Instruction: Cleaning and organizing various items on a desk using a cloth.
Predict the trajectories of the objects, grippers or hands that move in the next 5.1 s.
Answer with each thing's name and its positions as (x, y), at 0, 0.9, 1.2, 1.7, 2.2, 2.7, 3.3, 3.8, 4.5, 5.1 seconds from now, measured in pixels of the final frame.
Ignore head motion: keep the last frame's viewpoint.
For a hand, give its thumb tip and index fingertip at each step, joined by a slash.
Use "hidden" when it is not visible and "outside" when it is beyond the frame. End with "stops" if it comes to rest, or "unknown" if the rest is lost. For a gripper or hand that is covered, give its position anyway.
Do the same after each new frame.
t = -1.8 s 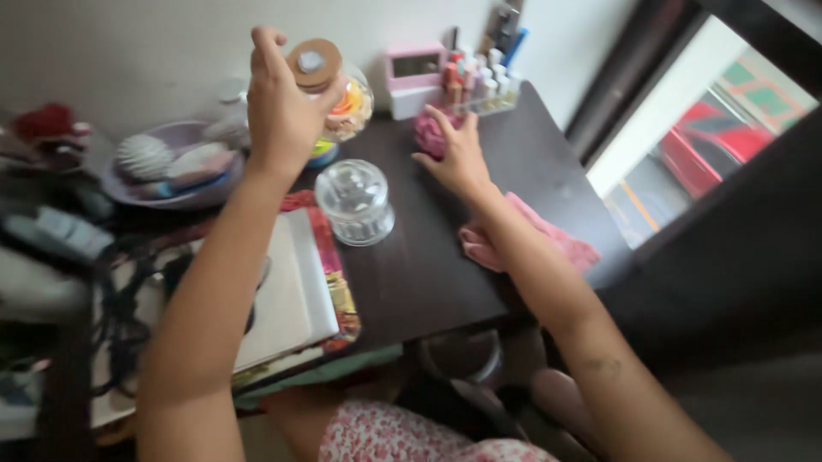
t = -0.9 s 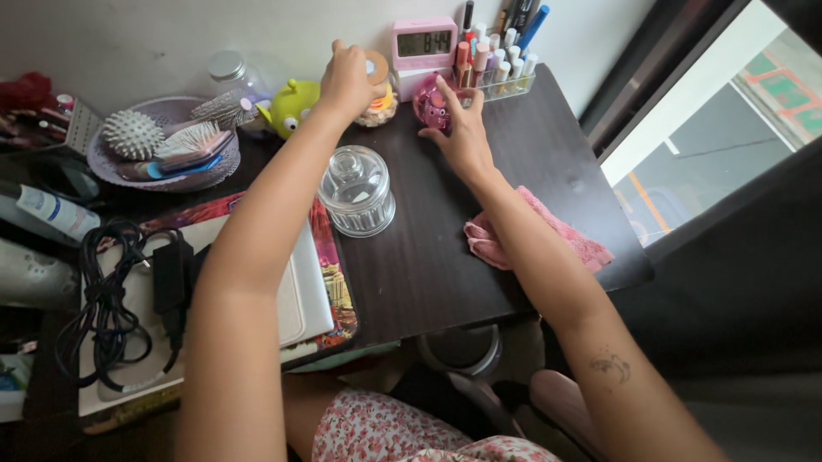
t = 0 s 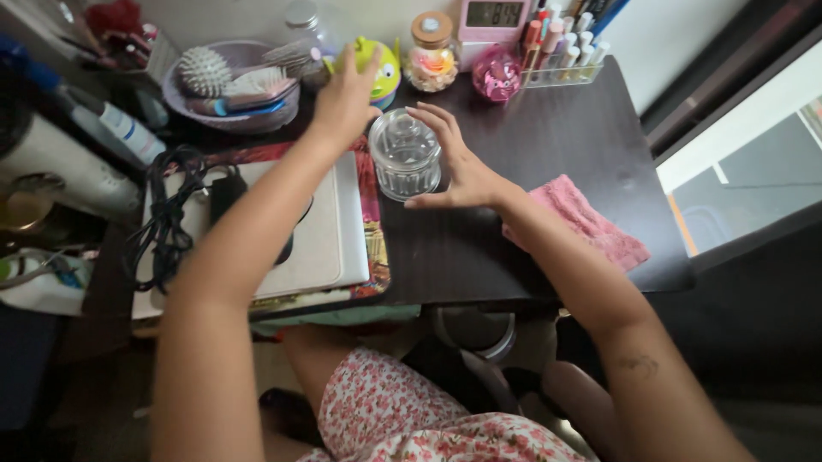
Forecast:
clear ribbed glass jar with lid: (406, 154) (434, 130) (625, 73) (629, 90) (602, 118) stops
pink cloth: (578, 223) (578, 223) (578, 223) (578, 223) (515, 229) (439, 132) (471, 159) (483, 242) (472, 244) (599, 204)
left hand: (376, 111)/(375, 50) (373, 126)/(369, 63) (405, 221)/(372, 157) (486, 246)/(462, 194) (457, 230)/(458, 212) (455, 233)/(453, 229) (455, 235)/(451, 232) (427, 227)/(411, 213) (430, 247)/(418, 234) (111, 212)/(31, 211)
right hand: (412, 204)/(412, 110) (433, 161)/(466, 82) (590, 92)/(690, 19) (590, 109)/(695, 59) (485, 249)/(482, 196) (415, 116)/(410, 96) (464, 137)/(456, 130) (464, 260)/(456, 227) (427, 269)/(419, 238) (598, 194)/(601, 191)

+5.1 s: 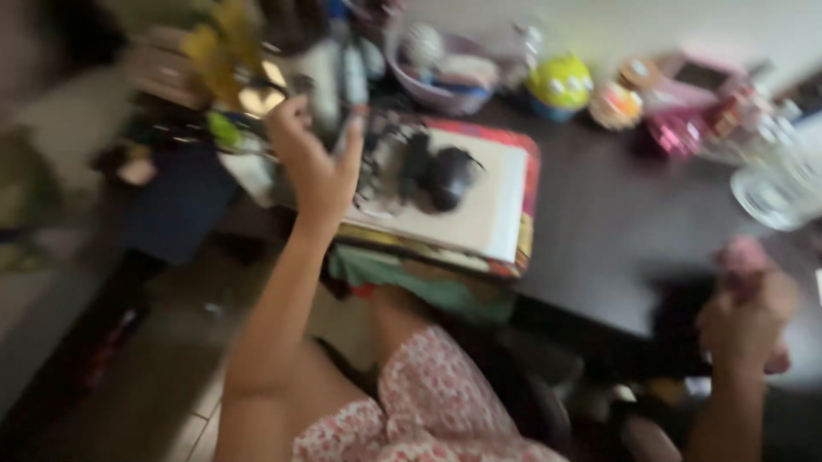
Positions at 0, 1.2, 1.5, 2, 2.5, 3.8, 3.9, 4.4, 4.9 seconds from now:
pink cloth: (751, 289) (651, 291) (651, 291) (651, 291) (621, 276) (708, 258) (761, 308) (741, 340) (741, 340)
steel tumbler with straw: (308, 71) (750, 168) outside (792, 163) (733, 162) stops
laptop stack with mat, mouse and charger: (437, 193) (437, 193) (437, 193) (437, 193) (437, 193) (437, 193) (437, 193) (426, 197) (451, 206)
left hand: (353, 121)/(311, 99) (741, 243)/(704, 119) (655, 331)/(632, 224) (501, 297)/(476, 235) (339, 195)/(292, 173) (325, 181)/(322, 167) (323, 177)/(318, 164) (331, 172)/(330, 172) (369, 181)/(364, 184)
right hand: (751, 281)/(756, 279) (663, 210)/(695, 176) (752, 164)/outside (730, 162)/outside (600, 296)/(607, 273) (682, 245)/(690, 228) (736, 286)/(766, 275) (551, 221)/(552, 242) (546, 216)/(565, 226)

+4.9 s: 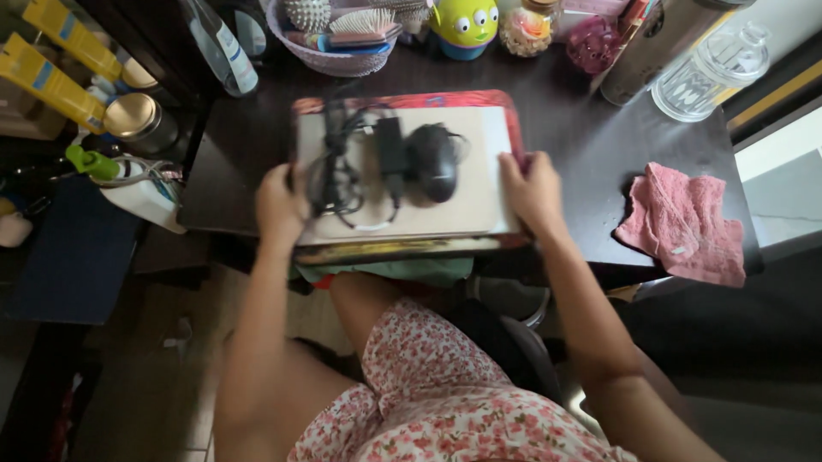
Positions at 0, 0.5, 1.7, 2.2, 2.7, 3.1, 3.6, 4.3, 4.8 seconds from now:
pink cloth: (683, 223) (683, 223) hidden hidden hidden hidden (252, 211) (291, 158) (302, 113)
laptop stack with mat, mouse and charger: (408, 173) (467, 162) (430, 178) stops
tablet with navy cover: (74, 250) (74, 250) (74, 250) (96, 245) (66, 285) (102, 240) (263, 185) (267, 197) (219, 261)
left hand: (301, 163)/(295, 168) (370, 138)/(363, 146) (200, 220)/(182, 203) (72, 289)/(86, 280) (24, 343)/(57, 344) (55, 345)/(64, 338) (224, 243)/(236, 230) (231, 250)/(252, 233) (191, 307)/(202, 311)
right hand: (502, 157)/(520, 162) (574, 155)/(597, 164) unknown

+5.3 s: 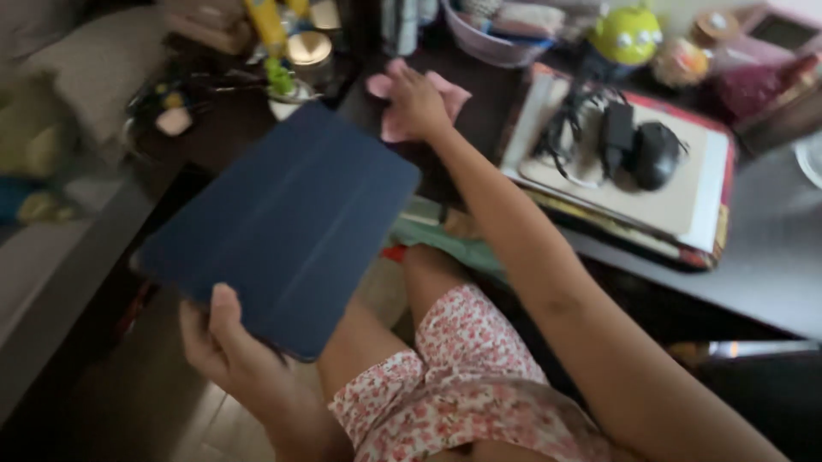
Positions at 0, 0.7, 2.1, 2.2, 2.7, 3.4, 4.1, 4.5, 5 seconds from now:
pink cloth: (417, 100) (661, 309) outside outside (817, 290) stops
tablet with navy cover: (280, 228) (369, 189) (404, 165) (406, 175) (412, 178) (407, 172) (435, 188) (423, 172) (420, 182)
left hand: (216, 294)/(211, 274) (310, 221)/(308, 209) (355, 220)/(378, 246) (366, 217)/(371, 246) (429, 242)/(405, 192) (418, 232)/(411, 206) (294, 226)/(301, 211) (334, 189)/(393, 176) (317, 199)/(359, 171)
right hand: (368, 151)/(354, 122) (587, 301)/(583, 275) (762, 298)/(757, 279) (770, 311)/(768, 290) (701, 241)/(700, 240) (442, 242)/(429, 253) (465, 252)/(456, 227) (489, 258)/(473, 224) (498, 260)/(491, 241)

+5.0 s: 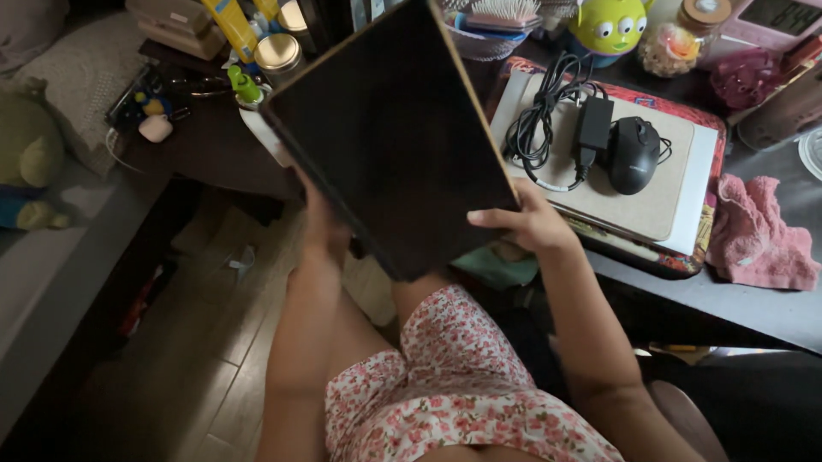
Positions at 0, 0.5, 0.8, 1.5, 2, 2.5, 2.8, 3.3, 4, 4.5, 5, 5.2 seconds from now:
pink cloth: (760, 235) (760, 235) (759, 213) (780, 219) stops
tablet with navy cover: (392, 139) (401, 189) (393, 174) (382, 125) (372, 83) (395, 60) (390, 57) (379, 42) (403, 43) (431, 24) stops
left hand: (294, 160)/(340, 134) (335, 152)/(362, 145) (345, 143)/(371, 133) (318, 141)/(351, 122) (320, 87)/(297, 64) (343, 45)/(335, 45) (339, 41)/(328, 47) (333, 27)/(307, 29) (351, 36)/(310, 29) (502, 44)/(465, 0) (551, 67)/(552, 26) (579, 71)/(585, 30)
right hand: (475, 222)/(469, 203) (570, 223)/(567, 192) (720, 207)/(740, 192) (484, 225)/(477, 197) (461, 56)/(464, 39) (471, 40)/(481, 37) (462, 39)/(482, 38) (457, 16)/(468, 15) (493, 29)/outside outside outside outside

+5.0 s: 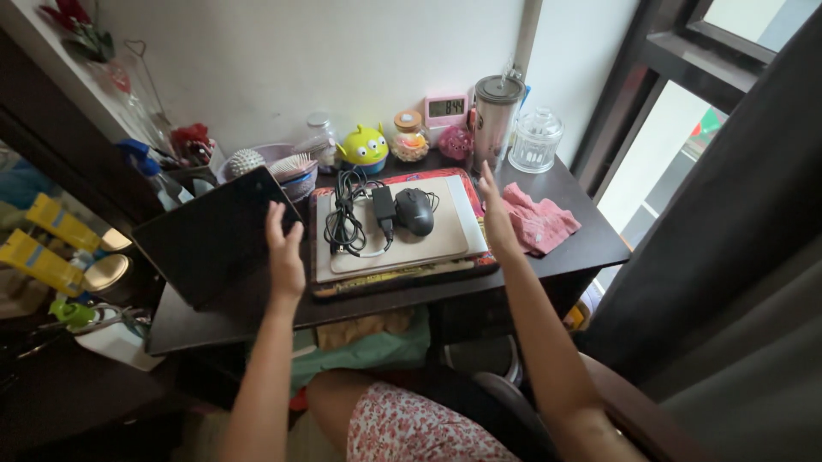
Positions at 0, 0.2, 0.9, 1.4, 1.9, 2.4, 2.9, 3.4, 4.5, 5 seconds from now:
left hand: (297, 228)/(283, 205) (313, 223)/(303, 198) (381, 209)/(364, 180) (371, 209)/(356, 184) (341, 200)/(325, 176) (327, 164)/(316, 134) (302, 160)/(295, 135) (263, 92)/(266, 64) (306, 39)/outside (308, 35)/outside
right hand: (484, 182)/(485, 162) (479, 186)/(481, 166) (505, 184)/(511, 163) (479, 187)/(479, 164) (447, 166)/(449, 143) (461, 129)/(470, 108) (425, 137)/(432, 122) (469, 109)/(478, 89) (461, 66)/(479, 50) (459, 48)/(479, 36)

